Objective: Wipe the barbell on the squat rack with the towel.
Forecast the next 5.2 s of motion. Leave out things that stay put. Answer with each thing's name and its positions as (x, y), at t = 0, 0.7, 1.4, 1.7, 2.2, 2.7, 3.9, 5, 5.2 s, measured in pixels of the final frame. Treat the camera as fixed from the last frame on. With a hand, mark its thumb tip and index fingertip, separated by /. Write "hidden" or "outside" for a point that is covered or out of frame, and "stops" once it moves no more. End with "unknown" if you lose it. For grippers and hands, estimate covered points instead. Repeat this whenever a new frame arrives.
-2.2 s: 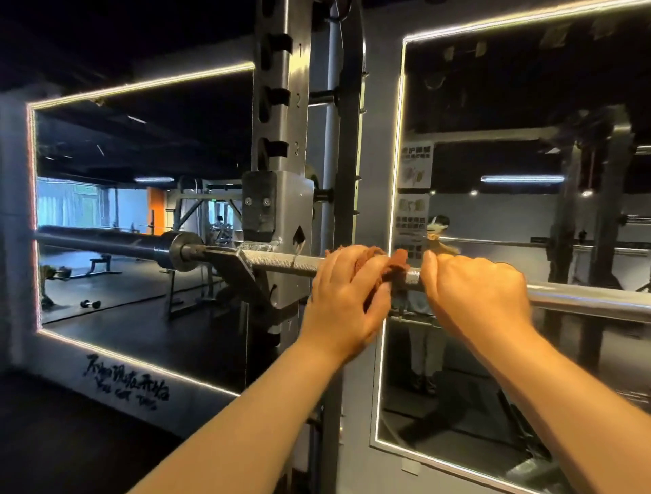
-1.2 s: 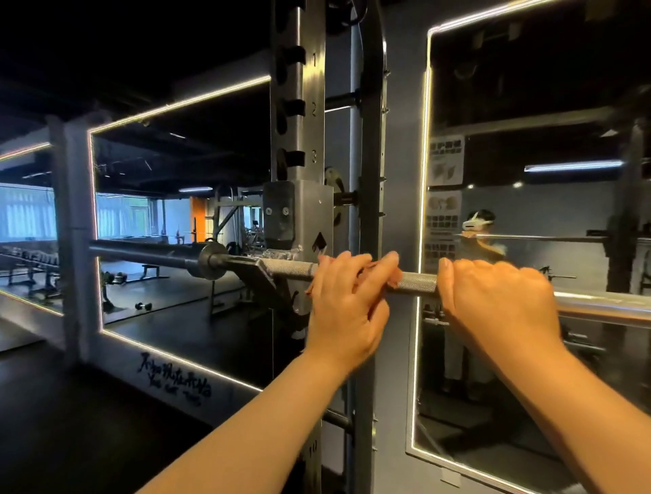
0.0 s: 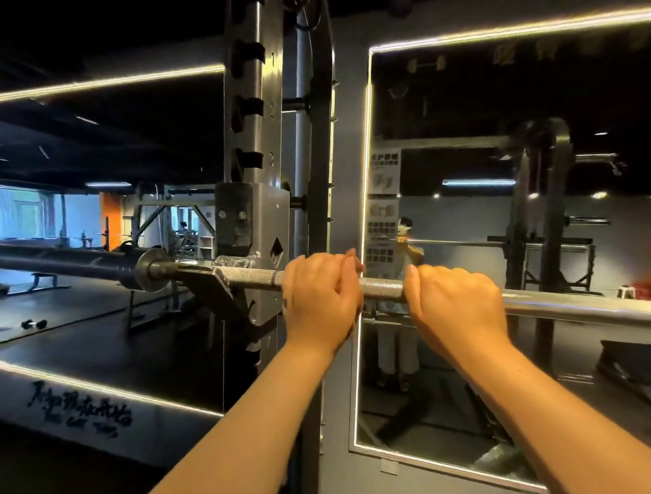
reddish-brown towel: (348, 265) (333, 299) (340, 287) (347, 304) (347, 306) (387, 271) (330, 271) (368, 275) (367, 271)
left hand: (347, 260)/(356, 270) (396, 275)/(399, 282) (330, 262)/(340, 277) (419, 285)/(415, 277) (419, 286)/(414, 278) (382, 283)/(384, 277) (339, 286)/(345, 269) (369, 283)/(375, 272) (366, 274)/(375, 271)
right hand: (402, 273)/(417, 284) (405, 275)/(416, 279) (428, 277)/(431, 266) (427, 267)/(433, 273) (432, 265)/(440, 276) (396, 278)/(400, 275) (396, 266)/(408, 281) (417, 267)/(430, 276) (416, 269)/(427, 273)

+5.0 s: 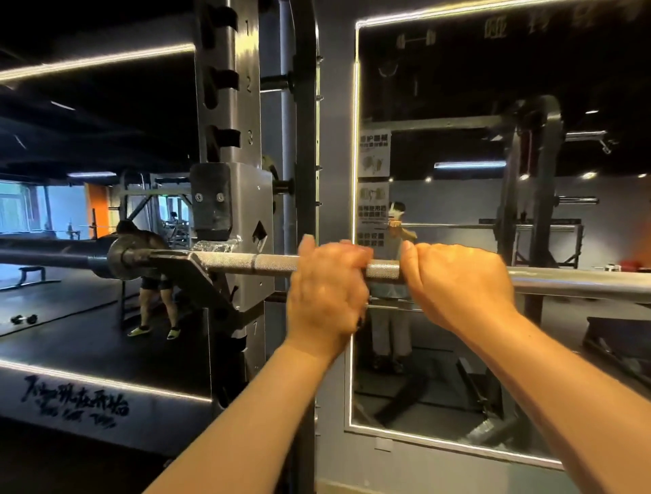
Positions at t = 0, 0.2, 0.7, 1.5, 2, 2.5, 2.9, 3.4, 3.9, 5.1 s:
reddish-brown towel: (351, 255) (349, 251) (332, 249) (340, 255) (316, 255) (260, 250) (266, 229) hidden hidden (391, 318)
left hand: (352, 263)/(358, 252) (348, 253)/(358, 251) (357, 264)/(363, 251) (342, 272)/(348, 253) (311, 260)/(318, 255) (263, 264)/(271, 250) (258, 223)/(264, 244) (283, 226)/(279, 250) (296, 228)/(300, 253) (402, 241)/(398, 261)
right hand: (401, 245)/(415, 254) (400, 247)/(412, 252) (428, 257)/(435, 258) (430, 249)/(438, 254) (351, 264)/(360, 251) (349, 256)/(366, 260) (349, 253)/(365, 259) (348, 260)/(362, 257) (383, 263)/(392, 255) (402, 258)/(405, 237)

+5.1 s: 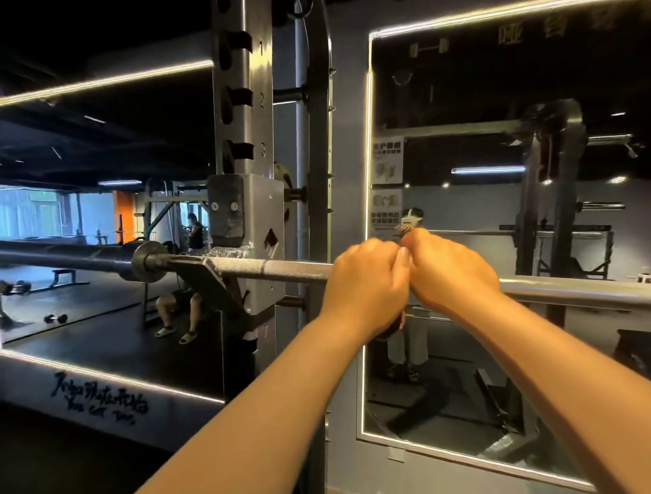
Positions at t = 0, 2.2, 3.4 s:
reddish-brown towel: (393, 324) (213, 272) (176, 260)
left hand: (403, 249)/(400, 268) (266, 265)/(270, 256) (181, 223)/(187, 250)
right hand: (405, 266)/(408, 245) (326, 284)/(326, 259) (261, 274)/(265, 258)

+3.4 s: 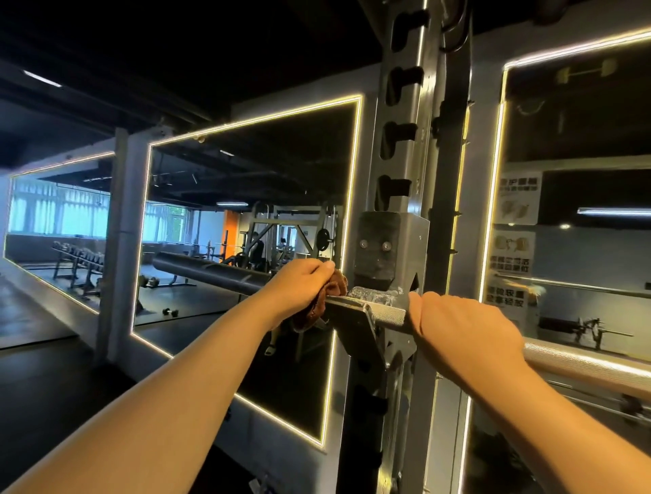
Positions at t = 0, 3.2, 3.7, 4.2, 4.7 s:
reddish-brown towel: (323, 297) (255, 284) (260, 287) (240, 285) (241, 288)
left hand: (335, 260)/(334, 287) (254, 260)/(258, 264) (253, 266)/(258, 267) (234, 261)/(239, 265) (231, 261)/(235, 261)
right hand: (421, 331)/(426, 311) (379, 296)/(378, 291) (271, 276)/(279, 271) (271, 265)/(278, 276) (269, 269)/(278, 285)

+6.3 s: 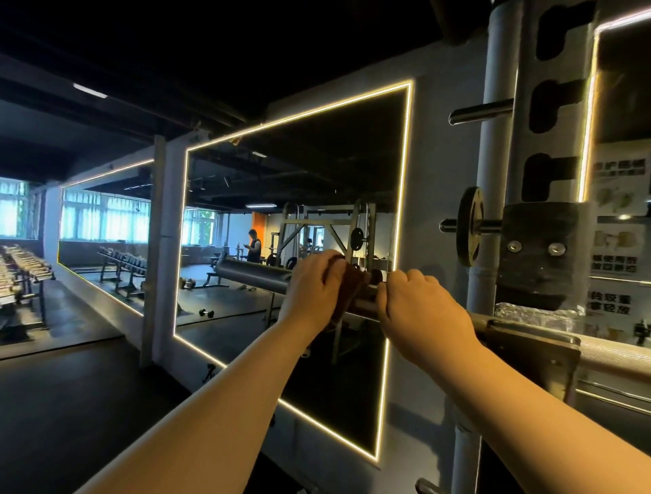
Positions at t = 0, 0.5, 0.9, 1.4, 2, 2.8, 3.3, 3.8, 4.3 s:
reddish-brown towel: (348, 285) (351, 291) (352, 291) (336, 291) (312, 291) (297, 278) (294, 281) (284, 274) (273, 266)
left hand: (341, 264)/(341, 262) (343, 273)/(340, 263) (345, 273)/(339, 261) (331, 276)/(324, 262) (302, 281)/(294, 264) (296, 274)/(286, 255) (293, 274)/(289, 263) (289, 270)/(282, 263) (276, 267)/(274, 263)
right hand: (380, 280)/(387, 293) (378, 283)/(387, 297) (376, 291)/(389, 294) (368, 294)/(382, 303) (337, 297)/(345, 294) (331, 290)/(342, 291) (318, 278)/(337, 290) (323, 281)/(331, 280) (315, 274)/(329, 285)

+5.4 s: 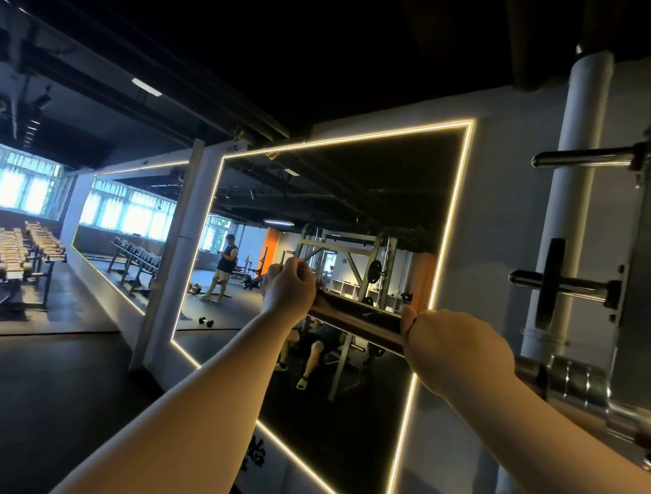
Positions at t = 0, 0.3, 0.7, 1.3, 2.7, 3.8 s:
reddish-brown towel: (307, 275) (335, 290) (319, 282) (389, 306) (429, 338) (373, 322)
left hand: (305, 270)/(303, 270) (336, 283)/(339, 283) (321, 280)/(322, 277) (386, 304)/(385, 294) (436, 337)/(410, 306) (368, 314)/(361, 296)
right hand: (401, 309)/(420, 342) (404, 315)/(413, 311) (400, 305)/(420, 347) (412, 330)/(420, 339) (483, 352)/(503, 372) (473, 341)/(474, 360)

